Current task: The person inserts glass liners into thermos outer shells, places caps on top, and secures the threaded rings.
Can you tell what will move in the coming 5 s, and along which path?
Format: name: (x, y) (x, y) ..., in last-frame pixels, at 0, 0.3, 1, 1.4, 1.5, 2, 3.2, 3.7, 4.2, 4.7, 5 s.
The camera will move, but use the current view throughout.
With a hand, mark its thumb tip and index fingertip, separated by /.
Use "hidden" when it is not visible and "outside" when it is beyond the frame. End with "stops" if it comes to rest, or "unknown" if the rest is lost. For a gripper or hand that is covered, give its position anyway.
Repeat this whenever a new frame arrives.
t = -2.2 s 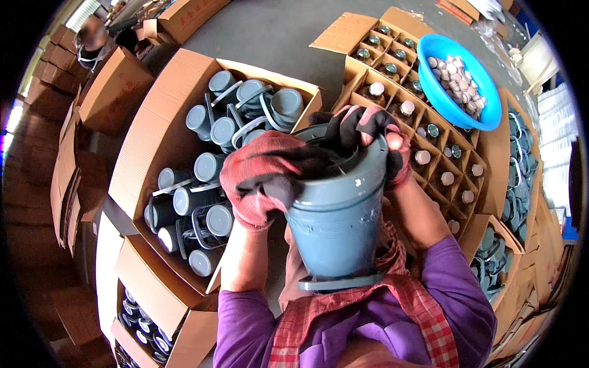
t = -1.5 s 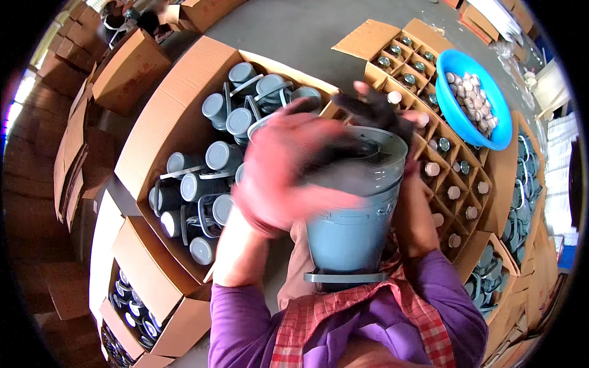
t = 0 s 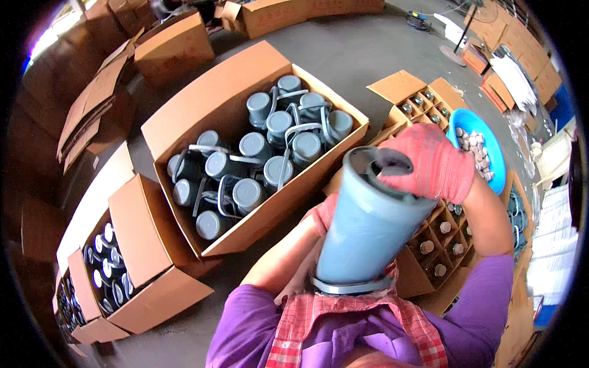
blue-grey thermos shell: (368, 225) (374, 220) (271, 150) (231, 121) (241, 111) (240, 121) stops
blue-grey thermos shell: (260, 108) (260, 108) (260, 108) (260, 108) (260, 108) (266, 107) (350, 211) (348, 196) (338, 197) (343, 206) (343, 206)
blue-grey threaded base cap: (387, 177) (398, 165) (224, 102) hidden hidden hidden hidden hidden hidden hidden hidden
blue-grey threaded base cap: hidden hidden hidden hidden hidden hidden (353, 148) (353, 146) (343, 149) (332, 127) (332, 135)
silvered glass liner: hidden hidden hidden hidden hidden hidden hidden (412, 137) (412, 137) (402, 146) (396, 146)
left hand: (369, 191)/(380, 186) (354, 235)/(340, 199) (252, 171)/(260, 170) (232, 142)/(233, 139) (223, 137)/(219, 135) (283, 105)/(273, 101) (327, 178)/(330, 166) (297, 112)/(327, 99) (307, 135)/(327, 114) (307, 112)/(312, 112) (313, 126)/(319, 125)
right hand: (386, 181)/(387, 162) (396, 148)/(393, 141) (338, 219)/(345, 204) (222, 106)/(228, 99) (231, 123)/(233, 117) (295, 179)/(287, 166) (362, 146)/(365, 144) (405, 154)/(358, 115) (383, 140)/(368, 130) (402, 153)/(404, 138) (396, 153)/(401, 136)

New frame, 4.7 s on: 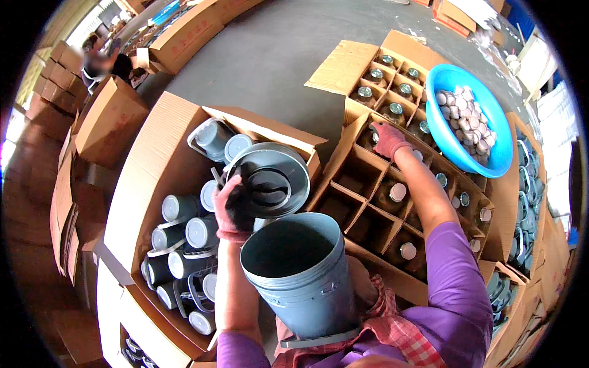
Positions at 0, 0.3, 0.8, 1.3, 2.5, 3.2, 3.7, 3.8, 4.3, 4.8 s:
blue-grey thermos shell: (302, 281) (302, 281) (302, 281) (302, 281) (322, 315) (321, 303) (333, 308) (332, 302) (319, 316) (337, 325)
blue-grey threaded base cap: (268, 181) (278, 176) (216, 178) (183, 278) (301, 300) (294, 271) (320, 268) (325, 267) (297, 286) (318, 367)
silvered glass liner: (373, 140) (365, 146) (285, 173) (286, 276) hidden hidden hidden hidden hidden hidden
left hand: (228, 180)/(237, 173) (251, 178)/(260, 169) (244, 177)/(285, 148) (184, 246)/(205, 206) (301, 364)/(292, 273) (261, 328)/(267, 271) (362, 312)/(344, 259) (320, 311)/(311, 268) (245, 294)/(282, 255) (337, 256)/(371, 250)
right hand: (376, 147)/(372, 126) (368, 152)/(367, 128) (322, 237)/(262, 225) (353, 215)/(310, 190) (343, 288)/(329, 240) (416, 233)/(328, 199) (410, 186)/(328, 175) (420, 218)/(328, 201) (397, 335)/(327, 254) (360, 367)/outside

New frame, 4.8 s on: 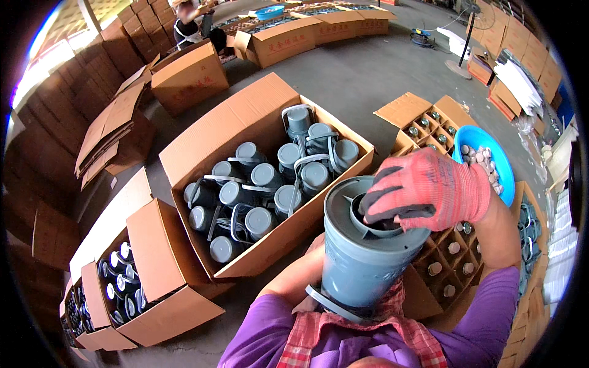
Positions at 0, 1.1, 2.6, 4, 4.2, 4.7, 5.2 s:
blue-grey thermos shell: (364, 253) (364, 243) (274, 134) stops
blue-grey thermos shell: (297, 121) (297, 121) (294, 124) (378, 238) (361, 232) (355, 224) (359, 228)
blue-grey threaded base cap: (375, 216) (375, 184) hidden hidden hidden hidden hidden
blue-grey threaded base cap: hidden hidden hidden (397, 185) (359, 183) (340, 179) (333, 139)
silvered glass liner: hidden hidden hidden hidden (420, 197) (420, 197) (410, 206)
left hand: (377, 201)/(399, 204) (330, 217)/(341, 221) (268, 160)/(277, 157) (345, 190)/(367, 192) (318, 142)/(360, 146) (288, 144)/(305, 132) (305, 123)/(316, 119)
right hand: (399, 229)/(375, 210) (415, 219)/(405, 184) (290, 126)/(291, 110) (398, 182)/(393, 176) (391, 184)/(372, 171) (389, 185)/(387, 169) (404, 218)/(411, 193)

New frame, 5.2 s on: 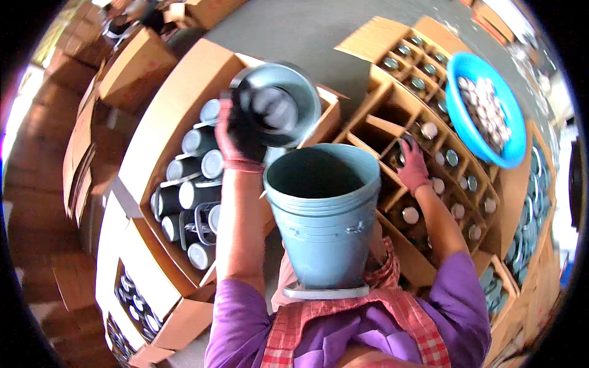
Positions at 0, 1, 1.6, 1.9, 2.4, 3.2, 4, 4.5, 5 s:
blue-grey thermos shell: (324, 221) (324, 221) (324, 221) (331, 239) (333, 243) (331, 257) (329, 268) (345, 248) (328, 239)
blue-grey threaded base cap: (274, 106) (203, 91) (241, 99) (324, 169) (329, 177) (328, 202) (325, 208) (363, 176) (328, 178)
silvered glass liner: (401, 156) (299, 66) (325, 192) hidden hidden hidden hidden hidden hidden
left hand: (229, 99)/(246, 86) (259, 70)/(285, 51) (210, 113)/(233, 89) (284, 220)/(280, 152) (293, 230)/(293, 168) (302, 270)/(296, 203) (315, 278)/(306, 207) (360, 238)/(355, 169) (297, 224)/(301, 172)
right hand: (396, 170)/(401, 140) (378, 63)/outside (353, 188)/(323, 159) (407, 102)/(342, 89) (382, 140)/(372, 143) (361, 260)/(362, 185) (360, 273)/(367, 194) (418, 127)/(358, 101) (431, 167)/(356, 127)

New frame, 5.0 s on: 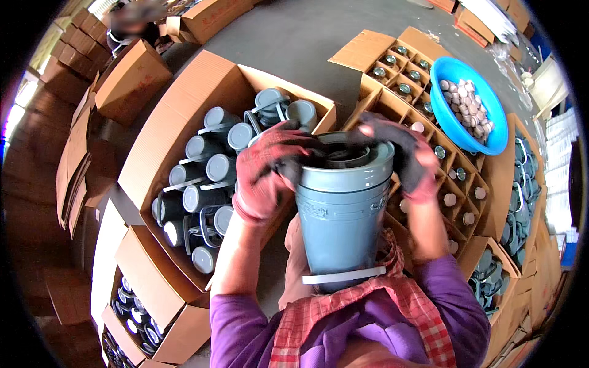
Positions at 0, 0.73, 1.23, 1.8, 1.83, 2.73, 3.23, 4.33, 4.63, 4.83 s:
blue-grey thermos shell: (342, 219) (353, 241) (383, 238) (341, 217) (330, 214) (240, 81) (247, 91) stops
blue-grey thermos shell: (278, 152) (278, 152) (278, 152) (278, 152) (278, 152) (278, 152) (279, 153) (352, 234) (330, 230) (338, 216)
blue-grey threaded base cap: (344, 158) (360, 189) (413, 177) (330, 141) (313, 140) hidden hidden hidden hidden hidden
blue-grey threaded base cap: hidden hidden hidden hidden hidden hidden hidden (356, 155) (319, 162) (337, 156)
left hand: (324, 192)/(321, 153) (324, 167)/(355, 167) (346, 196)/(355, 193) (310, 193)/(323, 188) (298, 189)/(312, 185) (299, 154)/(284, 126) (288, 160)/(283, 148) (312, 282)/(317, 271) (251, 122)/(293, 105) (180, 171)/(257, 90)
right hand: (426, 147)/(362, 120) (394, 194)/(364, 178) (408, 172)/(403, 155) (398, 199)/(381, 158) (398, 205)/(384, 157) (248, 60)/(254, 41) (263, 92)/(264, 85) (353, 151)/(353, 141) (359, 174)/(321, 144) (387, 141)/(368, 123)

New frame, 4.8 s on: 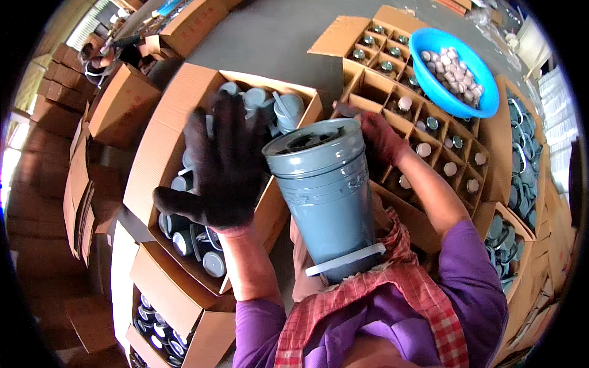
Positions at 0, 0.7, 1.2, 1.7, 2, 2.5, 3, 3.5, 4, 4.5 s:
blue-grey thermos shell: (327, 204) (316, 215) (316, 215) (316, 215) (316, 215) (316, 215) (316, 215) (325, 218) (313, 214) (330, 211)
blue-grey threaded base cap: (313, 145) (248, 128) (261, 122) (243, 118) (172, 135) (191, 146) (288, 140) (313, 153) (294, 159) (324, 151)
silvered glass liner: (403, 182) (393, 181) (395, 178) (288, 85) (235, 77) (303, 164) hidden hidden hidden hidden
left hand: (164, 191)/(215, 102) (203, 115)/(217, 113) (229, 137)/(240, 125) (271, 100)/(293, 86) (208, 93)/(229, 74) (196, 144)/(216, 120) (273, 195)/(249, 141) (267, 183)/(276, 157) (225, 186)/(253, 157) (332, 182)/(309, 136)
right hand: (358, 120)/(338, 106) (395, 183)/(388, 167) (398, 189)/(392, 159) (310, 93)/(256, 59) (318, 4)/outside (332, 166)/(296, 148) (350, 76)/(312, 85) (360, 110)/(345, 122) (344, 151)/(335, 128) (379, 83)/(314, 82)

